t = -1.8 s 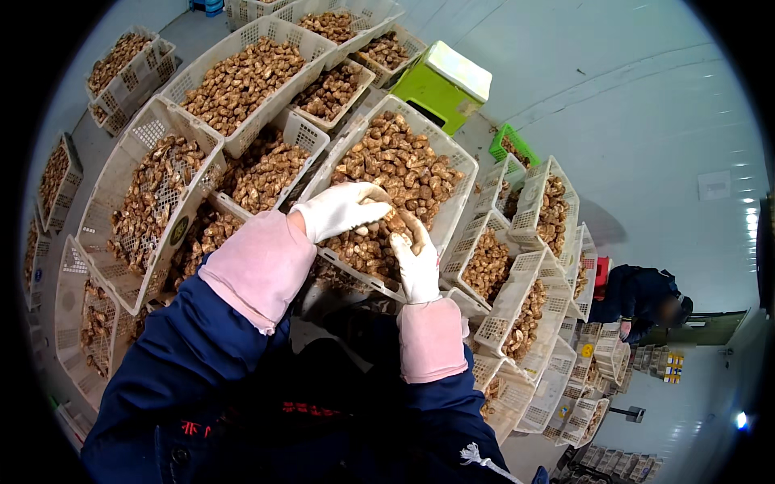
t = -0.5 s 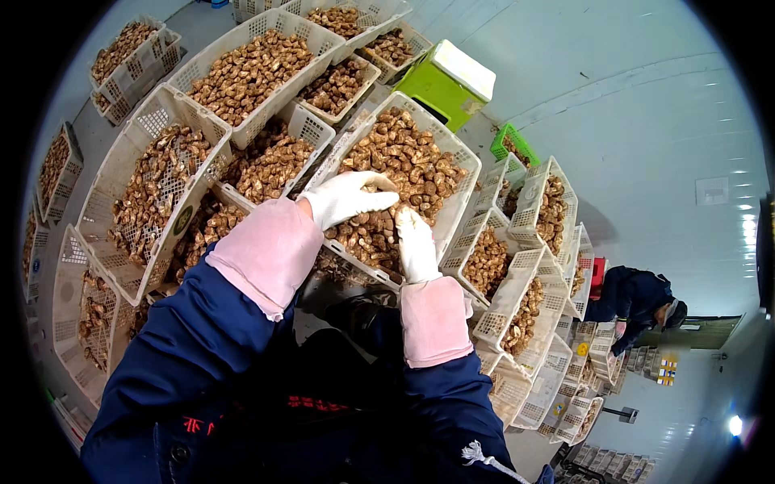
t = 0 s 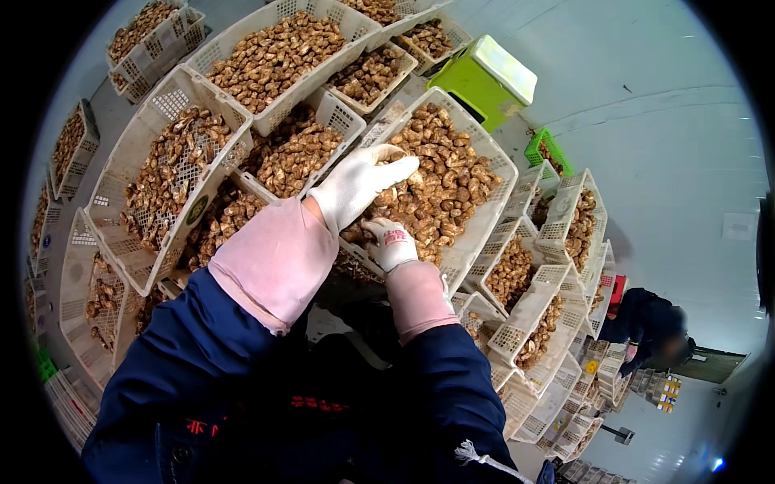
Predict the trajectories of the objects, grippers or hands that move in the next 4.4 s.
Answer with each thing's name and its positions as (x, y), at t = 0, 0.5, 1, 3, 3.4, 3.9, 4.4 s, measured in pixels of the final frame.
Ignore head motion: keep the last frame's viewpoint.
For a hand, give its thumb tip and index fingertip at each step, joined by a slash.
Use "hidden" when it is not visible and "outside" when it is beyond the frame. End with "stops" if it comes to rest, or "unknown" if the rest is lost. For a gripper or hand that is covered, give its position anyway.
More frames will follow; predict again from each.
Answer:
handful of brown mushrooms: (390, 177) (394, 178) (394, 176) (423, 206) (399, 186) (385, 184) (404, 180)
pale-stemmed mushroom: hidden hidden (432, 225) (462, 258) (518, 408) hidden hidden
left hand: (414, 162)/(415, 166) (417, 162)/(417, 163) (415, 179)/(412, 174) (421, 180)/(428, 190) (408, 175)/(410, 163) (386, 156)/(385, 152) (413, 175)/(415, 166)
right hand: (372, 245)/(368, 224) (388, 229)/(385, 211) (427, 222)/(423, 212) (460, 273)/(473, 255) (515, 399)/(530, 398) (437, 270)/(435, 248) (434, 239)/(441, 234)

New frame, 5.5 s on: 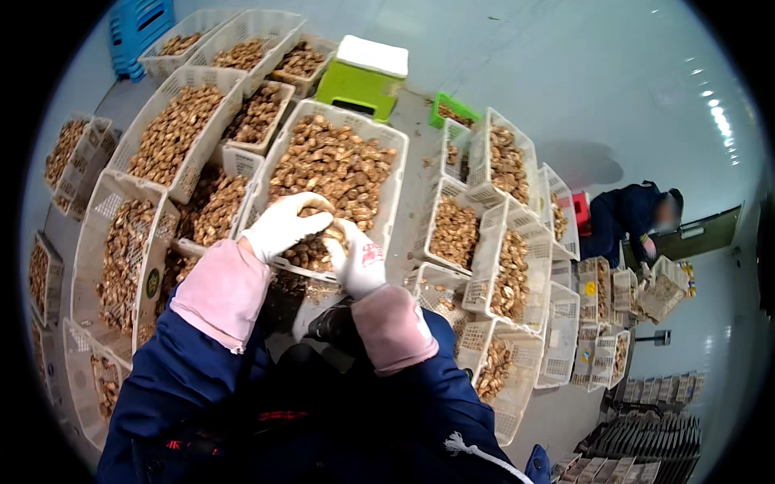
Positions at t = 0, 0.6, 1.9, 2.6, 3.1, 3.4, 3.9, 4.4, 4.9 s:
handful of brown mushrooms: (312, 219) (314, 229) (326, 219) (310, 225) (249, 196) (256, 180) (283, 193) (312, 208) (313, 223)
left hand: (325, 220)/(328, 212) (316, 215)/(324, 210) (323, 230)/(337, 202) (314, 222)/(324, 205) (246, 171)/(250, 157) (247, 160)/(258, 153) (289, 190)/(291, 171) (327, 221)/(328, 205) (327, 220)/(330, 215)
right hand: (328, 242)/(336, 222) (327, 243)/(342, 220) (340, 241)/(348, 226) (326, 244)/(333, 230) (333, 258)/(336, 244) (314, 241)/(314, 219) (331, 216)/(337, 196) (346, 206)/(332, 200) (342, 209)/(337, 202)

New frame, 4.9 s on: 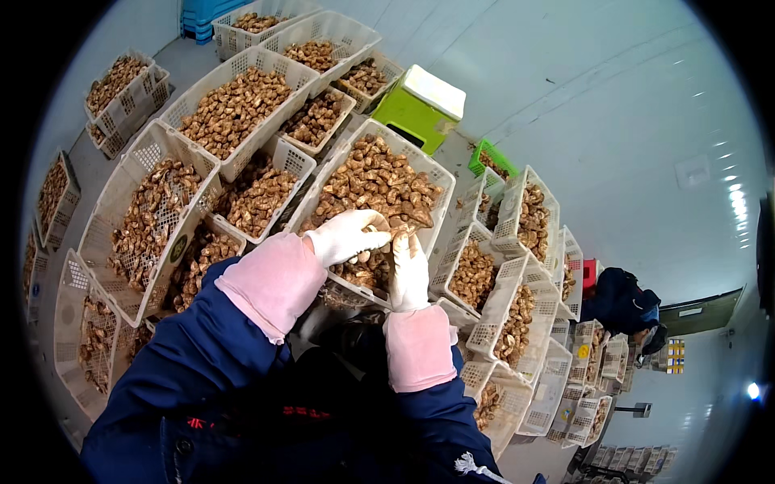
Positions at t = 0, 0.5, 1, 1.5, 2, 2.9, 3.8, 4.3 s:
handful of brown mushrooms: (371, 238) (231, 213) (137, 340) (326, 196) (335, 200) (353, 232) (337, 211) (328, 212)
long brown mushroom: (398, 230) (244, 177) hidden hidden hidden hidden hidden hidden
brown mushroom: hidden hidden hidden hidden hidden (412, 240) (461, 255) (490, 389)
left hand: (386, 240)/(386, 235) (215, 214)/(219, 200) (121, 322)/(125, 313) (313, 178)/(328, 172) (334, 177)/(342, 176) (360, 220)/(368, 217) (352, 193)/(359, 192) (336, 195)/(342, 191)
right hand: (401, 233)/(394, 225) (368, 266)/(380, 250) (374, 277)/(379, 264) (365, 283)/(372, 275) (361, 271)/(369, 250) (405, 245)/(411, 233) (460, 265)/(474, 260) (480, 395)/(505, 386)

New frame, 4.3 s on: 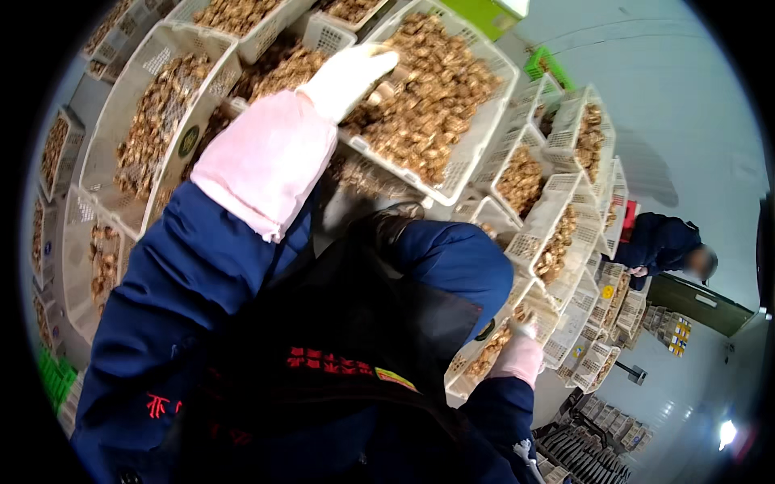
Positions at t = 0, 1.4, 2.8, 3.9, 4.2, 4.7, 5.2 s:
handful of brown mushrooms: (387, 80) (423, 119) (414, 63) (415, 73) (408, 73) (423, 68) (422, 70)
brown mushroom: hidden hidden (473, 136) (548, 328) hidden hidden hidden
left hand: (402, 60)/(407, 59) (431, 123)/(435, 111) (412, 39)/(419, 40) (419, 49)/(427, 48) (406, 50)/(413, 50) (422, 45)/(429, 46) (422, 46)/(428, 48)
right hand: (512, 319)/(537, 315) (457, 130)/(452, 117) (467, 137)/(474, 132) (544, 315)/(551, 316) (497, 190)/(499, 177) (455, 167)/(461, 155) (422, 163)/(433, 158)

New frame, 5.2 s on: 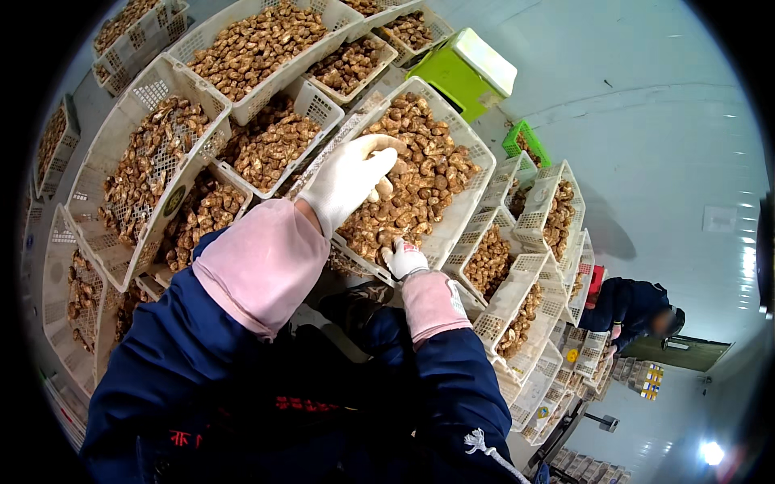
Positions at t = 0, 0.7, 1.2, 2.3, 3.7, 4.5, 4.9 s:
handful of brown mushrooms: (389, 175) (366, 171) (373, 178) (396, 220) (386, 168) (367, 143) (365, 155)
brown mushroom: (387, 240) (500, 377) hidden hidden hidden hidden hidden
left hand: (390, 153)/(396, 149) (374, 151)/(382, 146) (385, 158)/(392, 152) (418, 214)/(416, 205) (388, 137)/(395, 140) (354, 116)/(369, 114) (371, 127)/(383, 126)
right hand: (384, 248)/(395, 240) (494, 377)/(505, 375) (377, 246)/(393, 207) (435, 234)/(417, 226) (400, 218)/(417, 195) (346, 203)/(347, 192) (407, 226)/(404, 202)

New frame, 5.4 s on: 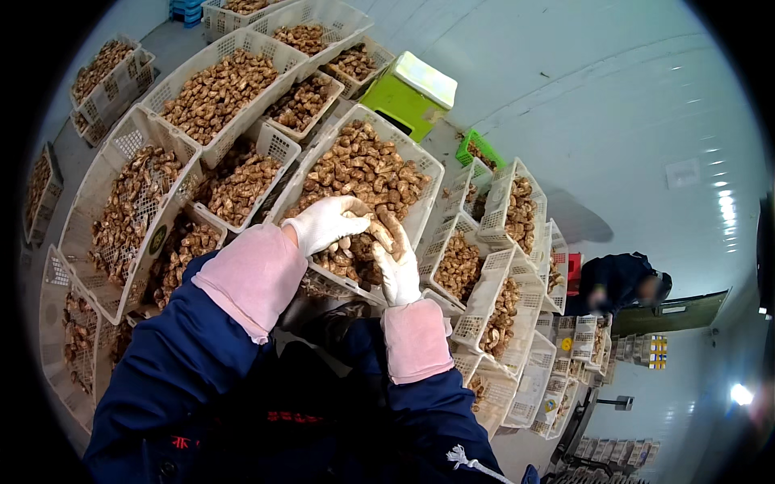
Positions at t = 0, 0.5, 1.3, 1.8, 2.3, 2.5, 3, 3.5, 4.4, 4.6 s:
handful of brown mushrooms: (349, 226) (351, 214) (347, 217) (328, 198) (314, 171) (308, 162) (305, 159) (306, 164) (327, 174) (336, 192)
long tan mushroom: (380, 232) (376, 231) (417, 244) (500, 371) hidden hidden hidden hidden hidden hidden
left hand: (370, 224)/(368, 223) (363, 218)/(357, 212) (367, 207)/(366, 205) (340, 175)/(346, 174) (303, 142)/(313, 139) (298, 136)/(310, 135) (292, 135)/(308, 132) (298, 141)/(314, 138) (320, 150)/(329, 152) (341, 170)/(347, 170)
right hand: (374, 245)/(389, 211) (381, 244)/(381, 234) (415, 258)/(416, 242) (499, 370)/(504, 368) (438, 273)/(445, 258) (338, 232)/(336, 212) (346, 225)/(340, 216) (293, 227)/(302, 209) (307, 235)/(315, 225) (338, 236)/(348, 229)

